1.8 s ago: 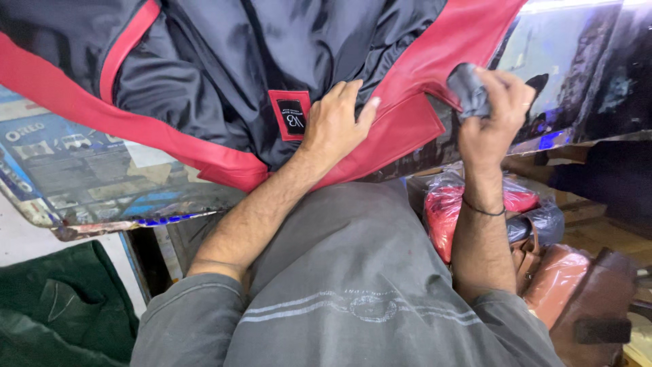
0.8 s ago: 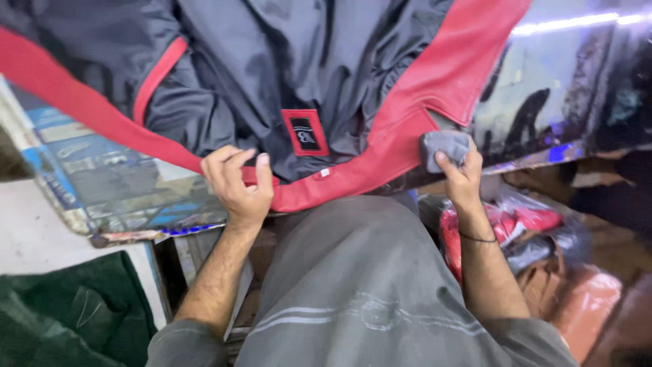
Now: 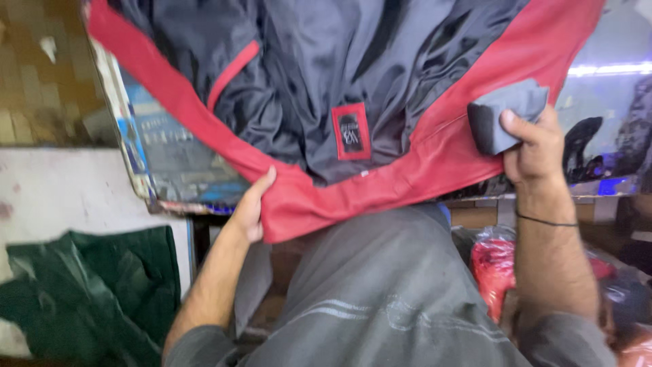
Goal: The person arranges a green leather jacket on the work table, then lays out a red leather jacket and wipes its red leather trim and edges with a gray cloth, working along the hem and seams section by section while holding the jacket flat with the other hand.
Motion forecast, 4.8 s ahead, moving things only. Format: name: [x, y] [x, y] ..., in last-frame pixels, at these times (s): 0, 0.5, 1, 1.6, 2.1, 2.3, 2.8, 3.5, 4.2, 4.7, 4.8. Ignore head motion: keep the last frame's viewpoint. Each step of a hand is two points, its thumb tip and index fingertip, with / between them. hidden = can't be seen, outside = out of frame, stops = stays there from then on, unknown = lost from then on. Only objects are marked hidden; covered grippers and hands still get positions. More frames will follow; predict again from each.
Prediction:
red leather jacket with dark lining: [326, 87] outside [342, 33] [369, 73] [360, 79] [358, 76] [354, 81] [358, 87] [369, 108] [372, 107] [374, 100]
gray wiping cloth: [506, 115] hidden hidden [601, 28] [625, 28] [630, 11] outside outside [554, 108] [597, 64] [648, 28]
left hand: [269, 171]/[289, 172] outside [381, 146]/[389, 150] [438, 207]/[421, 204] [514, 151]/[510, 101] [533, 116]/[531, 95] [556, 68]/[568, 25] [557, 72]/[572, 28] [442, 185]/[440, 160] [449, 177]/[445, 160] [465, 164]/[466, 149]
right hand: [506, 114]/[505, 96] outside unknown

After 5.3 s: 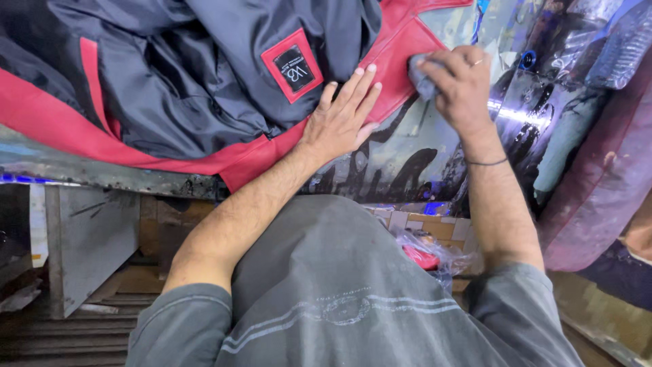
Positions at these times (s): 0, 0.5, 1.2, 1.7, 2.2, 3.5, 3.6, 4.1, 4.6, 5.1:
red leather jacket with dark lining: [204, 66] [200, 72] [198, 72] [201, 68] [205, 67] [177, 65] [174, 67] [169, 60] [166, 49] [169, 56]
gray wiping cloth: [425, 74] [415, 47] [421, 82] [401, 76] [398, 90] [351, 122] [356, 120] [360, 140] [330, 132] [326, 125]
left hand: [376, 126]/[376, 83] [374, 128]/[372, 89] [370, 125]/[364, 90] [368, 128]/[360, 79] [365, 134]/[358, 83] [295, 110]/[326, 75] [294, 112]/[323, 72] [303, 131]/[318, 99] [295, 123]/[308, 91] [296, 104]/[317, 86]
right hand: [460, 74]/[443, 54] [429, 52]/[436, 33] [415, 92]/[425, 75] [420, 78]/[428, 59] [388, 102]/[398, 86] [343, 129]/[355, 114] [344, 122]/[358, 112] [355, 139]/[366, 132] [325, 130]/[337, 126] [322, 133]/[331, 118]

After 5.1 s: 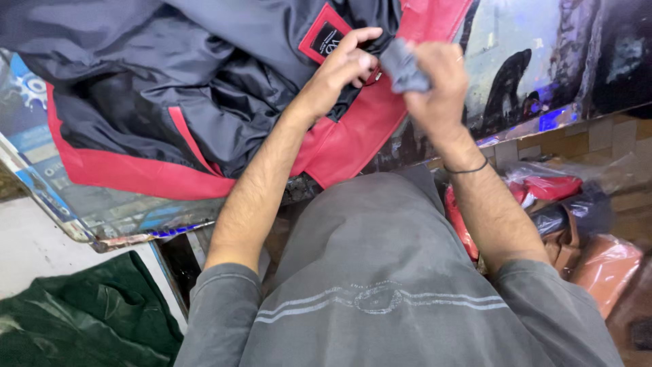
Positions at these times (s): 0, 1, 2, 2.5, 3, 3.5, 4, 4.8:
red leather jacket with dark lining: [239, 76] [242, 78] [244, 78] [242, 87] [245, 87] [279, 110] [291, 104] [228, 117]
gray wiping cloth: [403, 67] [461, 51] [386, 96] [409, 93] [473, 24] [448, 62] [366, 119] [362, 162]
left hand: [364, 61]/[376, 33] [391, 84]/[388, 49] [371, 65]/[371, 40] [376, 65]/[376, 44] [361, 151]/[360, 138] [363, 156]/[347, 127] [332, 148]/[327, 125] [317, 150]/[314, 127]
right hand: [401, 79]/[407, 56] [448, 51]/[462, 36] [399, 87]/[400, 64] [411, 112]/[404, 89] [464, 38]/[478, 18] [435, 80]/[440, 59] [381, 110]/[379, 91] [373, 152]/[378, 143]

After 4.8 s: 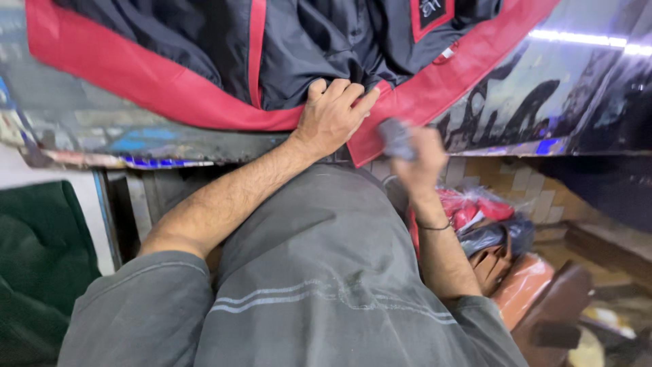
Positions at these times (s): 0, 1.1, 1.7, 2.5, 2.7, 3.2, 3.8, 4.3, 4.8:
red leather jacket with dark lining: [285, 46] [256, 48] [254, 48] [250, 43] [252, 24] [237, 1] outside outside outside
gray wiping cloth: [396, 139] [381, 131] [354, 174] [393, 135] [357, 172] [420, 124] [426, 140] [486, 125] [531, 64]
left hand: [364, 113]/[376, 87] [359, 106]/[373, 81] [357, 106]/[371, 81] [351, 107]/[364, 84] [352, 108]/[362, 86] [344, 94]/[356, 77] [348, 84]/[377, 43] outside [462, 25]/outside
right hand: [409, 132]/[421, 123] [372, 143]/[377, 126] [357, 180]/[359, 161] [391, 150]/[397, 130] [374, 184]/[367, 160] [419, 130]/[434, 113] [423, 140]/[436, 132] [480, 124]/[493, 117] [539, 64]/[539, 40]

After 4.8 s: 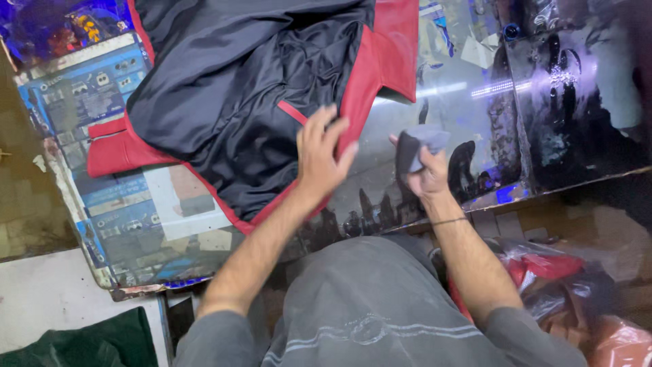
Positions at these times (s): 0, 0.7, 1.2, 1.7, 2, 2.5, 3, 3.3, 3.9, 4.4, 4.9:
red leather jacket with dark lining: [260, 87] [273, 109] [296, 136] [291, 150] [290, 143] [290, 144] [292, 142] [290, 148] [284, 151] [273, 149] [242, 127]
gray wiping cloth: [421, 148] [397, 108] [458, 93] [400, 95] [399, 94] [396, 131] [382, 150] [421, 149] [441, 93] [491, 118] [389, 130]
left hand: [348, 144]/[339, 119] [260, 212]/[237, 198] [255, 221]/[234, 221] [235, 242]/[230, 251] [347, 198]/[344, 181] [339, 176]/[338, 157] [315, 162]/[305, 159] [367, 162]/[367, 143] [400, 143]/[377, 103] [388, 118]/[379, 99] [311, 91]/[321, 83]
right hand: [424, 147]/[420, 130] [397, 116]/[392, 100] [474, 89]/[452, 84] [406, 91]/[397, 80] [408, 90]/[398, 80] [405, 125]/[388, 120] [384, 147]/[377, 136] [430, 144]/[412, 134] [456, 92]/[444, 82] [506, 118]/[482, 110] [406, 119]/[375, 120]

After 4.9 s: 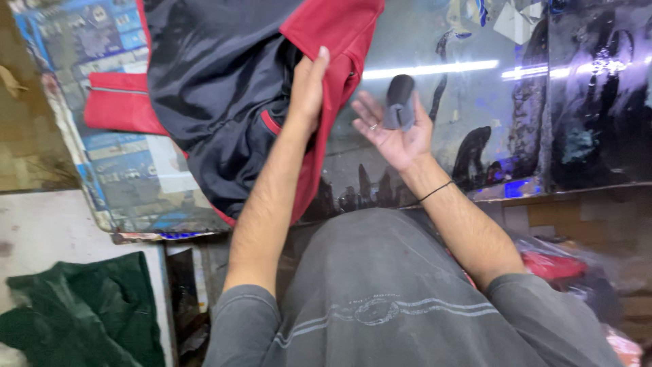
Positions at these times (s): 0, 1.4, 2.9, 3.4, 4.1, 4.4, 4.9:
red leather jacket with dark lining: [244, 82] [282, 93] [293, 120] [297, 129] [297, 138] [292, 133] [275, 137]
gray wiping cloth: [400, 102] [455, 66] [410, 86] [400, 74] [411, 121] [391, 106] [482, 123]
left hand: [321, 49]/[334, 41] [396, 107]/[389, 70] [398, 121]/[360, 75] [393, 132]/[352, 89] [376, 174]/[356, 132] [373, 177]/[346, 134] [367, 181]/[345, 139]
right hand: [420, 92]/[387, 90] [472, 61]/[446, 43] [416, 81]/[424, 66] [406, 72]/[410, 56] [417, 138]/[406, 117] [403, 114]/[390, 92] [475, 127]/[488, 120]

